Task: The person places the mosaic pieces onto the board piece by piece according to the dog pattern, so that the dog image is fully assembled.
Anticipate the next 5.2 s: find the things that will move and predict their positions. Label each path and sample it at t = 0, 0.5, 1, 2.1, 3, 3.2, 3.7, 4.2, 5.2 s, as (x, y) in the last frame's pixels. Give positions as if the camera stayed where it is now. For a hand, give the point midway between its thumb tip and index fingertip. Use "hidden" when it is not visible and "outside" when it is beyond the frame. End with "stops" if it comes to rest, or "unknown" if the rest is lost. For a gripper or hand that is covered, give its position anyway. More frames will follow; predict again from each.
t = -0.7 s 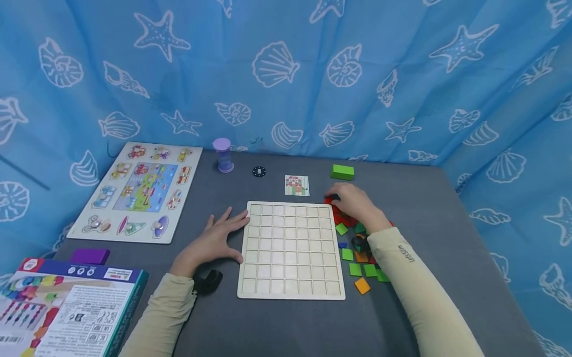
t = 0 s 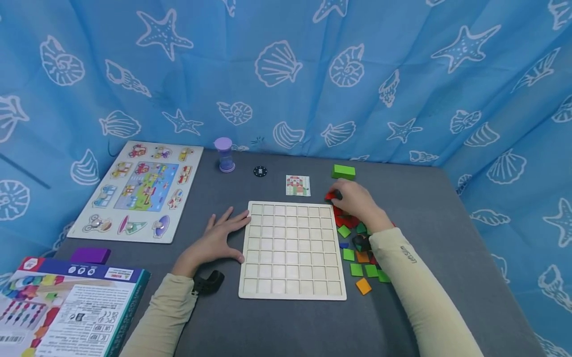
red quarter-circle tile: (331, 196) (282, 203) (268, 208) stops
orange square tile: (347, 211) (347, 211) (347, 211) (347, 211) (347, 210) (344, 204) (288, 206) (280, 210) (280, 210)
right hand: (334, 198) (287, 206) (273, 210) (354, 206) (351, 210) (347, 206) (292, 208) (283, 210) (344, 208)

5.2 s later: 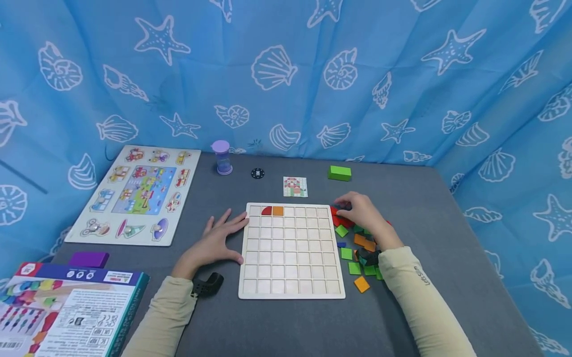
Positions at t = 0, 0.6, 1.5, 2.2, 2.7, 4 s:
red quarter-circle tile: (334, 210) (334, 207) (289, 208) stops
right hand: (340, 208) (337, 210) (291, 211) (328, 205) (341, 220) (341, 217)

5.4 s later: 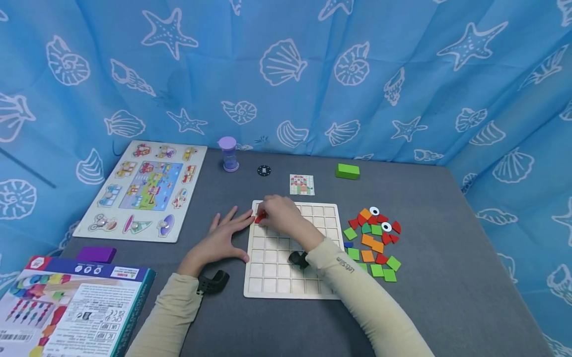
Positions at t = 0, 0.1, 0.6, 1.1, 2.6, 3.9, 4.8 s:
green square tile: (350, 233) (350, 233) (350, 233) (349, 235) (264, 228) (260, 230) (260, 230)
red quarter-circle tile: (354, 224) (354, 224) (354, 224) (354, 224) (354, 224) (355, 223) (295, 225)
right hand: (264, 221) (264, 221) (294, 207) (348, 224) (267, 229) (355, 223) (298, 229)

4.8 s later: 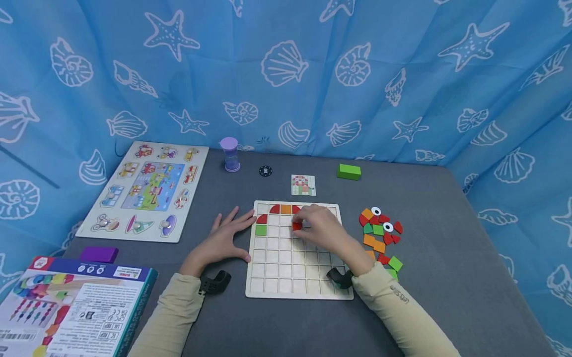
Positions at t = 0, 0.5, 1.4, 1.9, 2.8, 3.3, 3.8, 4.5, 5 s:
red quarter-circle tile: (297, 225) (260, 237) (259, 241) stops
round white eye tile: (376, 211) (376, 211) (376, 211) (372, 209) (367, 205) (282, 218) (273, 219) stops
right hand: (299, 229) (262, 240) (285, 225) (373, 206) (368, 206) (287, 218) (277, 219) (342, 214) (400, 239)

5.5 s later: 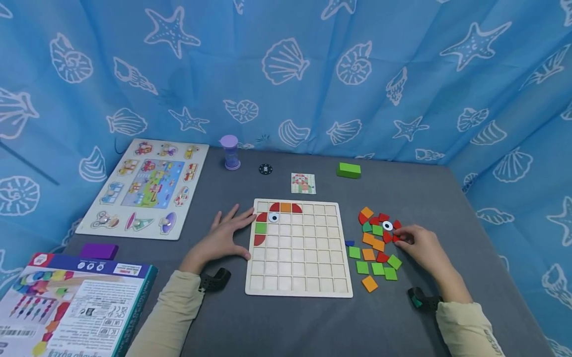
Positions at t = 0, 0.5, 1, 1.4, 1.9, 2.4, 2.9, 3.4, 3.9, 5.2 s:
small red triangle tile: (395, 238) (375, 226) (293, 220) (285, 218) stops
round white eye tile: (387, 225) (387, 225) (387, 225) (387, 225) (387, 225) (388, 225) (388, 226) (388, 224) (320, 218) (297, 218)
right hand: (401, 239) (379, 230) (299, 221) (291, 220) (300, 218) (382, 223) (394, 228) (392, 227) (326, 220) (353, 215)

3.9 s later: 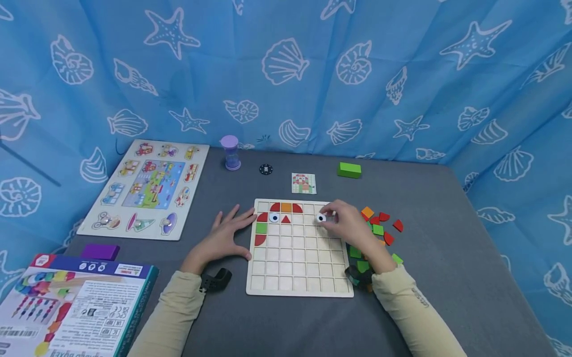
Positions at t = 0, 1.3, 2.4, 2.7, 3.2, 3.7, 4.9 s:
round white eye tile: (321, 218) (298, 218) stops
red quarter-circle tile: hidden hidden (362, 217) (362, 217) (359, 216) (312, 218) (274, 229)
right hand: (327, 220) (353, 215) (371, 217) (367, 215) (364, 217) (320, 220) (321, 217)

